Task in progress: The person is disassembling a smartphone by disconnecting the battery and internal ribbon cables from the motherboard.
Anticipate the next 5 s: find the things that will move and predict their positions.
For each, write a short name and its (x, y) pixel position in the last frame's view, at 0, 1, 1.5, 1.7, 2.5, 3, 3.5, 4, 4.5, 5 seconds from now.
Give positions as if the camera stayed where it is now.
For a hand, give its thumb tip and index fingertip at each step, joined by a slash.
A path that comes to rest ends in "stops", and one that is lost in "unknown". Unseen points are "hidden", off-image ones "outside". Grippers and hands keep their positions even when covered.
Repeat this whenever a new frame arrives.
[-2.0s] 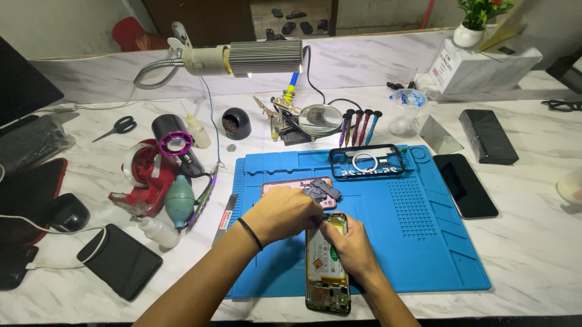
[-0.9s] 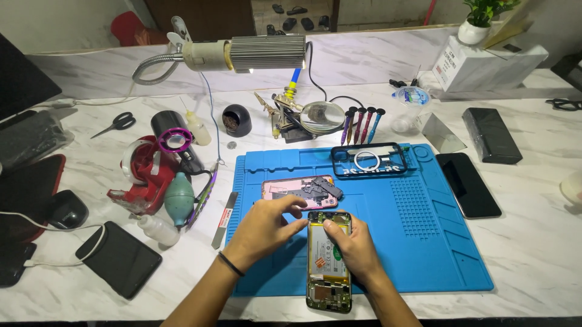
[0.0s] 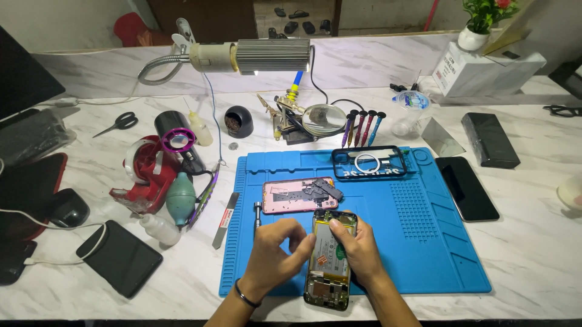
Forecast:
left hand: (313, 235)/(301, 248) (323, 255)/(308, 259) (324, 274)/(309, 277) (327, 270)/(309, 272) (333, 264)/(324, 256) (324, 272)/(305, 271) (330, 270)/(312, 266) (334, 260)/(316, 258) (328, 257)/(314, 252) (331, 251)/(312, 256)
right hand: (332, 222)/(333, 230) (328, 223)/(328, 227) (328, 223)/(329, 229) (328, 223)/(326, 226) (328, 224)/(326, 227) (326, 224)/(327, 229) (327, 225)/(322, 225) (328, 223)/(323, 226) (327, 221)/(329, 230) (326, 225)/(326, 231)

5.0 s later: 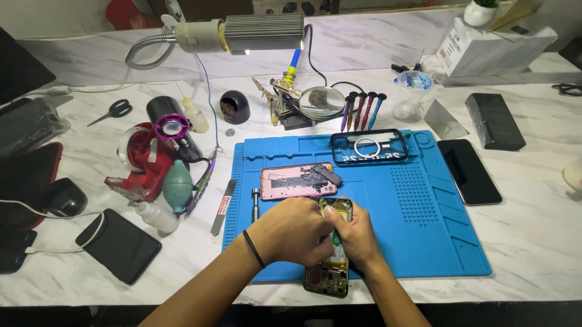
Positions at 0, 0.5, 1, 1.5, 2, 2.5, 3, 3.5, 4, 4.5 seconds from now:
left hand: (330, 237)/(311, 242) (333, 231)/(313, 236) (334, 233)/(318, 237) (308, 195)/(310, 190) (310, 227)/(312, 207) (308, 223)/(307, 204) (310, 224)/(316, 207) (312, 225)/(317, 211) (319, 210)/(322, 190) (323, 210)/(327, 200)

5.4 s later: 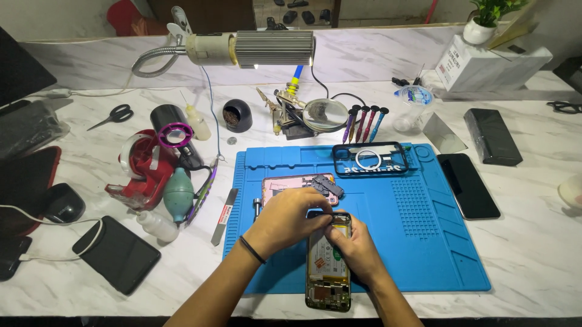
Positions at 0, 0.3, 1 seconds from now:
small black phone component: (316, 214) (316, 209) (278, 200)
left hand: (330, 217)/(329, 215) (329, 212)/(327, 213) (269, 209)/(271, 203)

